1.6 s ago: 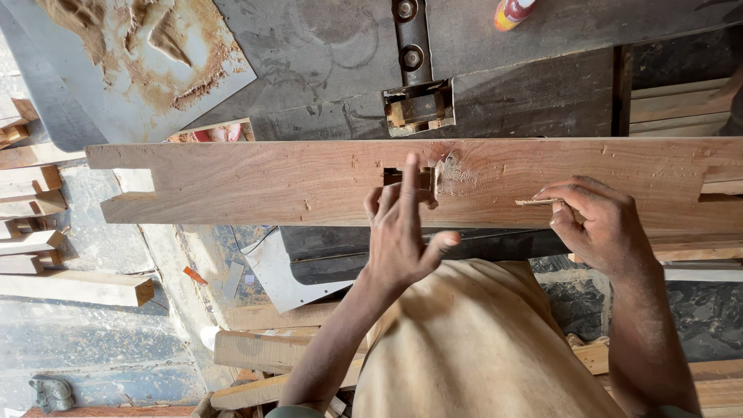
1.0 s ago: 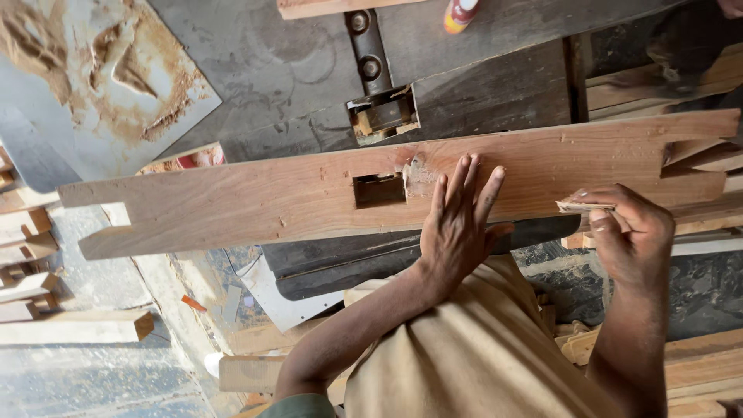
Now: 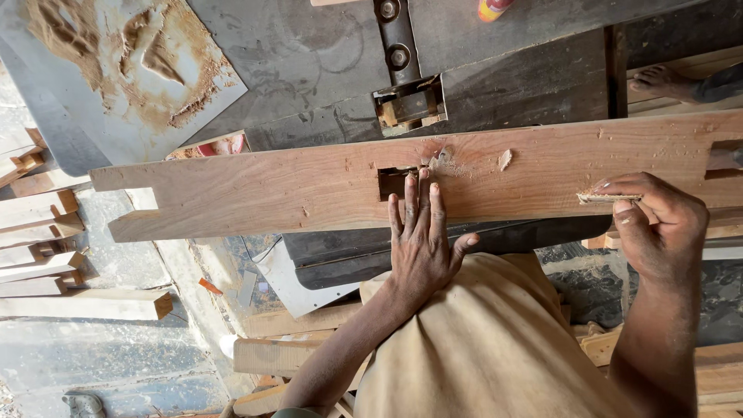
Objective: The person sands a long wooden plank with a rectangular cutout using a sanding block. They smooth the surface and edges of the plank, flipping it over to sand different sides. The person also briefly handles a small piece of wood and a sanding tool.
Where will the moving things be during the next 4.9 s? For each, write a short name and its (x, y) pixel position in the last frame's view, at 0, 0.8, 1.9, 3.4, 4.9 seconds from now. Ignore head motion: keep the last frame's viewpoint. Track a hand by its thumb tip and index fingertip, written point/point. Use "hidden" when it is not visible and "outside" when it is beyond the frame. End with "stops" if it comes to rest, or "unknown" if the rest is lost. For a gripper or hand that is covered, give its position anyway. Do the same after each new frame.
small flat putty-stained scraper: (608, 197) (625, 198) (642, 204) (456, 154) (529, 144)
left hand: (475, 235)/(432, 184) (558, 250)/(555, 189) (519, 234)/(493, 177) (330, 178)/(266, 178) (329, 170)/(276, 156)
right hand: (619, 198)/(605, 190) (638, 207)/(628, 195) (666, 212)/(663, 205) (475, 185)/(446, 175) (548, 150)/(526, 133)

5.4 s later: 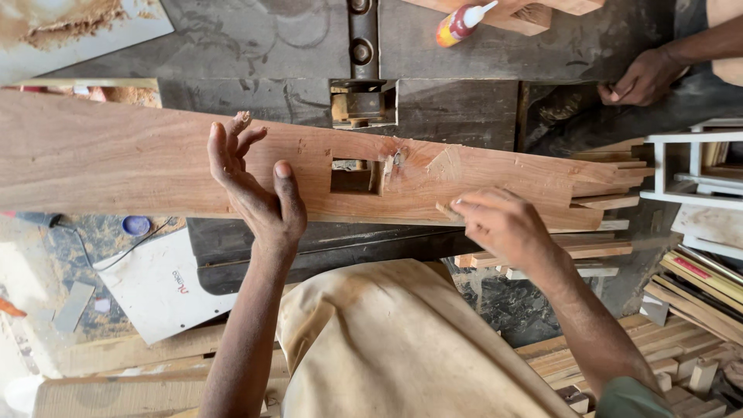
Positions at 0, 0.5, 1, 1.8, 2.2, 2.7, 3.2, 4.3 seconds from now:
small flat putty-stained scraper: (449, 211) (434, 162) (478, 156) (431, 147) (395, 155) (484, 176) (507, 174) (538, 152)
left hand: (279, 159)/(215, 132) (272, 160)/(205, 128) (228, 162)/(167, 123) (155, 146)/(88, 98) (153, 144)/(89, 101) (127, 140)/(57, 97) (200, 106)/(158, 64) (227, 84)/(203, 67)
right hand: (470, 210)/(466, 208) (435, 182)/(440, 164) (480, 169)/(474, 163) (433, 153)/(436, 141) (400, 175)/(397, 165) (487, 182)/(487, 167) (515, 187)/(519, 161) (537, 164)/(537, 161)

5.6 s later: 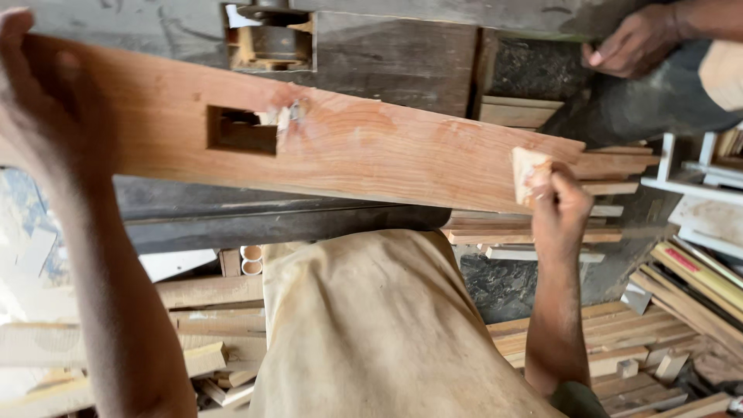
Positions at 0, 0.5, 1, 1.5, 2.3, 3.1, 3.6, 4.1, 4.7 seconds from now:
small flat putty-stained scraper: (531, 175) (500, 163) (511, 148) (476, 186) (504, 133) (494, 140) (403, 103) (323, 112) (282, 137)
right hand: (537, 176)/(528, 182) (493, 182)/(502, 157) (520, 166)/(511, 149) (472, 204)/(465, 209) (512, 140)/(504, 130) (501, 138)/(494, 133) (407, 112)/(404, 107) (329, 123)/(327, 108) (286, 155)/(281, 152)

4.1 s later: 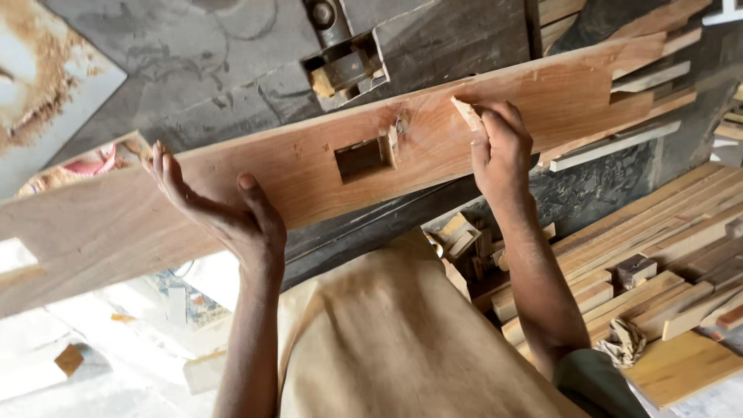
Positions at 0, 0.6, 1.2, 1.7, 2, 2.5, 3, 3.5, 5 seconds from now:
small flat putty-stained scraper: (468, 115) (435, 147) (577, 152) (668, 199) (719, 251) (718, 259) (693, 228) (719, 187) (629, 91)
left hand: (242, 174)/(168, 168) (248, 190)/(170, 186) (249, 179)/(163, 175) (573, 168)/(577, 93) (647, 264)/(679, 220) (642, 185)/(655, 131) (572, 168)/(590, 113) (547, 219)/(566, 209) (114, 207)/(79, 229)
right hand: (476, 121)/(472, 110) (441, 160)/(437, 159) (591, 146)/(578, 144) (679, 203)/(662, 209) (733, 263)/(732, 262) (731, 270)/(716, 269) (705, 235)/(700, 232) (733, 196)/(710, 197) (637, 84)/(629, 92)

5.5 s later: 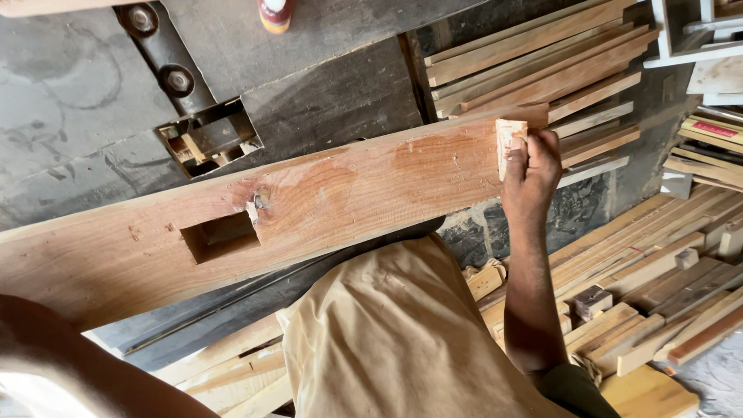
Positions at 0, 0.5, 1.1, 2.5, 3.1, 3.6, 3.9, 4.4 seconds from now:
small flat putty-stained scraper: (511, 147) (493, 143) (372, 179) (484, 122) (492, 124) (421, 128) (481, 115) (414, 157)
right hand: (518, 141)/(511, 140) (496, 145)/(494, 145) (397, 180)/(392, 181) (489, 118)/(481, 117) (501, 114)/(496, 123) (435, 127)/(431, 126) (492, 105)/(484, 106) (420, 144)/(415, 156)

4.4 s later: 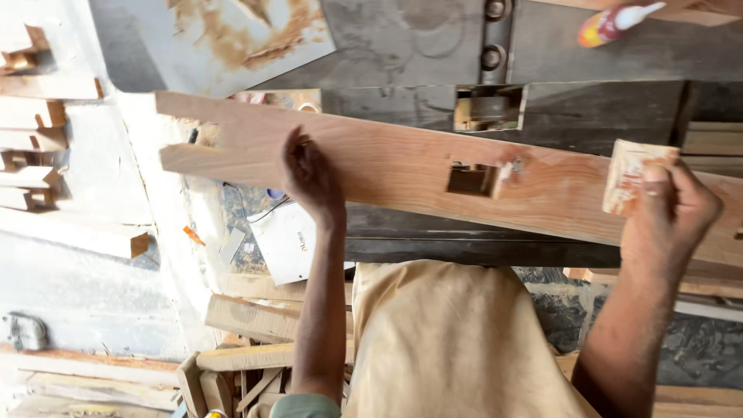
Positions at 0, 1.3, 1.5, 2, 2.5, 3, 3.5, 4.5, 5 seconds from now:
small flat putty-stained scraper: (636, 178) (321, 219) (326, 160) (315, 192) (334, 217) (357, 149) (359, 153) (377, 136) (326, 189)
left hand: (309, 144)/(296, 130) (131, 133)/(77, 125) (135, 132)/(82, 123) (131, 132)/(97, 133) (151, 127)/(118, 128) (119, 144)/(54, 159) (119, 146)/(57, 165) (112, 153)/(91, 160) (118, 145)/(99, 158)
right hand: (653, 167)/(635, 177) (339, 226)/(331, 217) (333, 181)/(320, 164) (321, 208)/(300, 188) (349, 223)/(344, 211) (371, 167)/(353, 146) (365, 175)/(359, 147) (384, 151)/(379, 135) (338, 197)/(333, 188)

